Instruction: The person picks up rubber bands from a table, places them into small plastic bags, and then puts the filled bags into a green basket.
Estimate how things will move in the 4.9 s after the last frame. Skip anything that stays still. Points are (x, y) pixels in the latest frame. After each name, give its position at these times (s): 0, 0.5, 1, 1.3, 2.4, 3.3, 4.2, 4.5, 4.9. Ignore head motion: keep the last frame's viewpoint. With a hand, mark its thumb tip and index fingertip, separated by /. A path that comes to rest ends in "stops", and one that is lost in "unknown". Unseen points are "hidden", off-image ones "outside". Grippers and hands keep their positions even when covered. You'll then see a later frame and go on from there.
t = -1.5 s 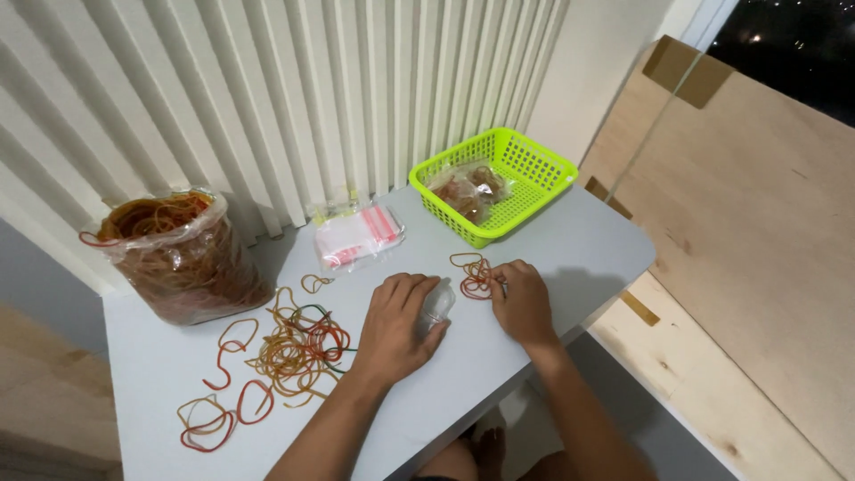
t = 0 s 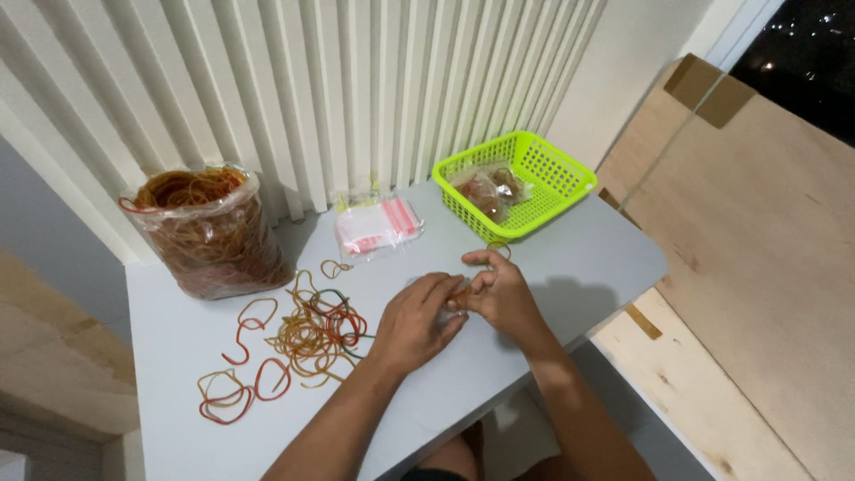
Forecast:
small clear zip bag: (457, 294) (449, 288) (445, 287) (453, 287) (442, 296) (446, 305) (448, 289) stops
left hand: (460, 317)/(461, 280) (449, 311)/(450, 288) (435, 314)/(428, 317) (438, 306)/(438, 303) (443, 311)/(427, 318) (442, 313)/(443, 305) (444, 312)/(437, 309) (434, 312)/(424, 317) (437, 308)/(426, 314)
right hand: (453, 306)/(462, 265) (460, 310)/(464, 305) (448, 315)/(454, 307) (452, 315)/(462, 310) (454, 314)/(456, 305) (451, 321)/(456, 309) (456, 308)/(460, 305) (448, 322)/(447, 303) (453, 310)/(455, 307)

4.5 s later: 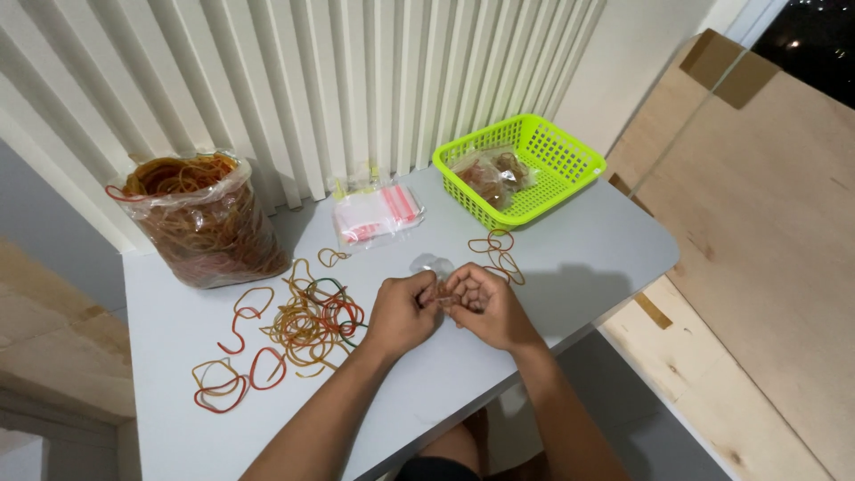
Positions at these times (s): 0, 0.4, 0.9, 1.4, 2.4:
small clear zip bag: (436, 278) (441, 278) (446, 276) (446, 284) (457, 291)
left hand: (434, 301)/(423, 306) (437, 297)/(425, 303) (437, 296)/(430, 303) (445, 301)/(436, 298) (457, 311)/(458, 266)
right hand: (448, 311)/(447, 291) (453, 298)/(455, 295) (454, 305)/(454, 296) (460, 291)/(465, 291) (469, 286)/(472, 275)

